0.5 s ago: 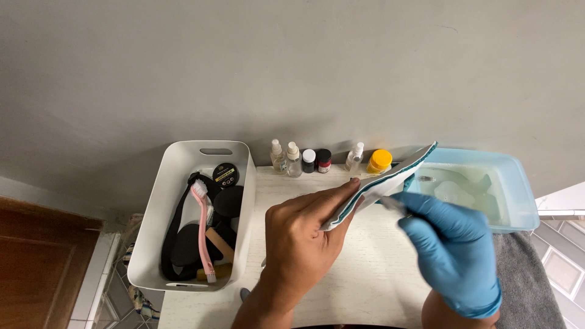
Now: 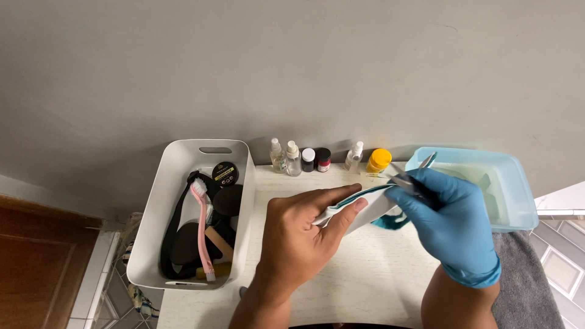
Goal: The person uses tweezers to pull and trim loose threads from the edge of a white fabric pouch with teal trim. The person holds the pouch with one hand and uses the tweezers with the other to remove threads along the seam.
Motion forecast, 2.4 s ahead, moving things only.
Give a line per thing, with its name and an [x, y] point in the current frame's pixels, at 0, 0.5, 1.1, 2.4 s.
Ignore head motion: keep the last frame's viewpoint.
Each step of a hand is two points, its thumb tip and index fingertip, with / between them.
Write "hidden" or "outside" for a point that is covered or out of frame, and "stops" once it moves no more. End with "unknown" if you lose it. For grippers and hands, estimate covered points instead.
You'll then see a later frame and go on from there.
white fabric pouch with teal trim: [373, 203] [427, 186] [381, 225] [381, 215]
metal tweezers with dark handle: [413, 186] [473, 203] [568, 229] [421, 252]
left hand: [360, 205]/[356, 188] [316, 226]/[313, 219] [370, 215]/[348, 188] [355, 225]/[353, 232]
right hand: [391, 192]/[393, 182] [552, 146]/[543, 204] [530, 191]/[548, 178] [403, 260]/[400, 227]

